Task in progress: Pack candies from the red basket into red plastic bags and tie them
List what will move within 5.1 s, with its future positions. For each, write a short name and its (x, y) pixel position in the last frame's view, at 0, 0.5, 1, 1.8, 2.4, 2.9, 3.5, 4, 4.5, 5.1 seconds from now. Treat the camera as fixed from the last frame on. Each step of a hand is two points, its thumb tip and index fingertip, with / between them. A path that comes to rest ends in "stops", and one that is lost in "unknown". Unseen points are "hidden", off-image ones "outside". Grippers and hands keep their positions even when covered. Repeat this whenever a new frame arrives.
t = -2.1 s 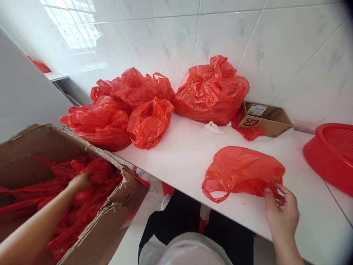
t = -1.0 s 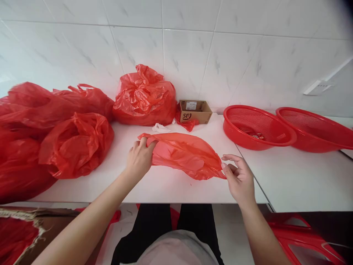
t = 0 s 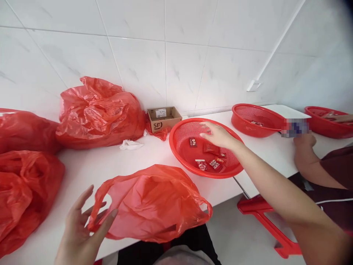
red plastic bag: (153, 202) (153, 204) (159, 210) (159, 209) (154, 207) (153, 211) (154, 208) stops
red and yellow candy packet: (211, 149) (209, 144) (158, 194) (169, 195) stops
red candy packet: (201, 164) (201, 164) (201, 164) (201, 164) (153, 204) stops
red candy packet: (193, 142) (193, 142) (193, 142) (193, 142) (193, 142) (191, 144) (161, 175) (134, 209) stops
red candy packet: (215, 164) (215, 164) (215, 164) (215, 164) (215, 164) (215, 164) (215, 164) (215, 164) (196, 154) (141, 198)
left hand: (117, 207)/(92, 186) (124, 209)/(99, 187) (120, 202)/(122, 218) (127, 207)/(123, 185) (126, 208)/(115, 182) (118, 219)/(108, 190) (119, 212)/(112, 185) (117, 216)/(108, 187) stops
right hand: (200, 136)/(198, 126) (208, 149)/(203, 144) (157, 205)/(156, 199) (199, 170)/(196, 165) (155, 187)/(148, 176) (191, 150)/(185, 140) (161, 177)/(159, 178) (201, 159)/(197, 149) (198, 156)/(197, 153) (188, 152)/(183, 151)

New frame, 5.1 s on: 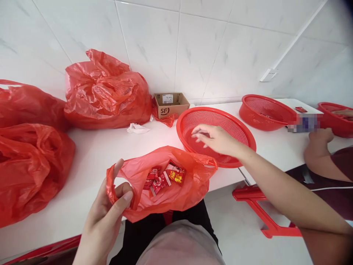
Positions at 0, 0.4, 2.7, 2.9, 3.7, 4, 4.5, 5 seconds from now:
red plastic bag: (164, 183) (164, 183) (159, 187) (161, 187) (141, 206) (136, 246) (146, 217) (132, 197)
right hand: (197, 137)/(192, 135) (226, 157)/(222, 152) (203, 183)/(199, 174) (212, 182)/(212, 171) (208, 145)/(208, 138) (147, 199)/(141, 187) (152, 159)/(143, 151) (143, 172)/(138, 171)

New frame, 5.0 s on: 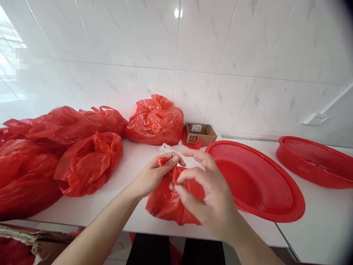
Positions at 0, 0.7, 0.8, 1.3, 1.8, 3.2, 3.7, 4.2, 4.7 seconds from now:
red plastic bag: (172, 197) (175, 194) (174, 193) (181, 195) (177, 192) (180, 180) (179, 186) (174, 187) (172, 191)
left hand: (179, 158)/(181, 168) (165, 171)/(171, 174) (166, 173)/(175, 176) (168, 195)/(180, 183) (166, 205)/(173, 189) (174, 168)/(176, 168) (168, 182)/(173, 179) (168, 203)/(175, 207) (174, 165)/(180, 159)
right hand: (184, 180)/(182, 178) (174, 179)/(173, 167) (176, 176)/(172, 170) (188, 160)/(182, 157) (187, 169)/(192, 154) (186, 167)/(185, 167) (182, 163)/(183, 171) (177, 157)/(180, 161) (170, 168)/(170, 171)

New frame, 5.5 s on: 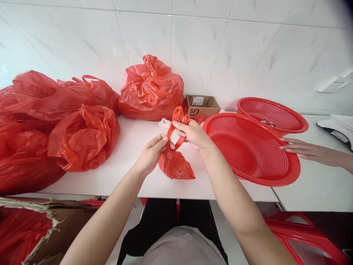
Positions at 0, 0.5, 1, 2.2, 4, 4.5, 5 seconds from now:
red plastic bag: (175, 158) (176, 161) (179, 150) (168, 162) hidden hidden hidden
filled red plastic bag with loop handles: (62, 96) (62, 96) (62, 96) (62, 96) (62, 96) (78, 101) (76, 102)
left hand: (168, 137)/(171, 144) (175, 141)/(175, 147) (174, 146)/(169, 145) (173, 146)/(175, 142) outside (73, 94)/(75, 98) (73, 90)/(61, 95)
right hand: (173, 121)/(177, 128) (180, 117)/(182, 126) (188, 156)/(189, 162) (178, 144)/(174, 145) (178, 172)/(178, 175) unknown

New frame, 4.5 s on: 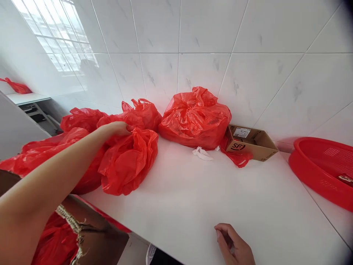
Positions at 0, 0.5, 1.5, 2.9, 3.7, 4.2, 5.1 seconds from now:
red plastic basket: (324, 169) (324, 169) (324, 169) (324, 169) (324, 169) (324, 169) (347, 182)
filled red plastic bag with loop handles: (132, 119) (131, 122) (172, 123) stops
crumpled red plastic bag: hidden hidden (216, 194) (177, 161) stops
red plastic bag: hidden hidden hidden (284, 209) (239, 207) (245, 210) outside
left hand: (132, 115)/(132, 117) (133, 113)/(124, 116) (229, 248)/(236, 219) (223, 193)/(219, 182) (222, 204)/(222, 192) (249, 235)/(256, 219) (217, 225)/(223, 208)

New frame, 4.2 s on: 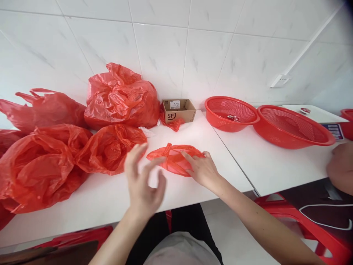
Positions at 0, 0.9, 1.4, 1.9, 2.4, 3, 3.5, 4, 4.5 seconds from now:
red plastic basket: (232, 113) (227, 118) (220, 132) stops
red plastic bag: (175, 158) (187, 185) (186, 187) (182, 177) (168, 179) (176, 181) stops
red candy packet: hidden hidden hidden (211, 125) (180, 163) (175, 172) (169, 182) stops
red candy packet: hidden hidden hidden (202, 130) (202, 130) (210, 133) (178, 164) (178, 173) (178, 173)
red and orange candy packet: hidden hidden hidden hidden hidden hidden hidden (214, 146) (177, 149)
left hand: (163, 168)/(164, 156) (153, 177)/(159, 165) (158, 173)/(157, 164) (161, 173)/(155, 159) (151, 180)/(148, 162) (151, 181)/(133, 160) (151, 189)/(143, 176) (148, 184)/(141, 184) (148, 175)/(140, 156)
right hand: (187, 167)/(181, 153) (216, 126)/(215, 122) (203, 143)/(202, 136) (200, 121)/(196, 123) (194, 177)/(184, 172) (213, 138)/(209, 134) (181, 166)/(170, 162) (208, 145)/(208, 146) (183, 172)/(174, 155)

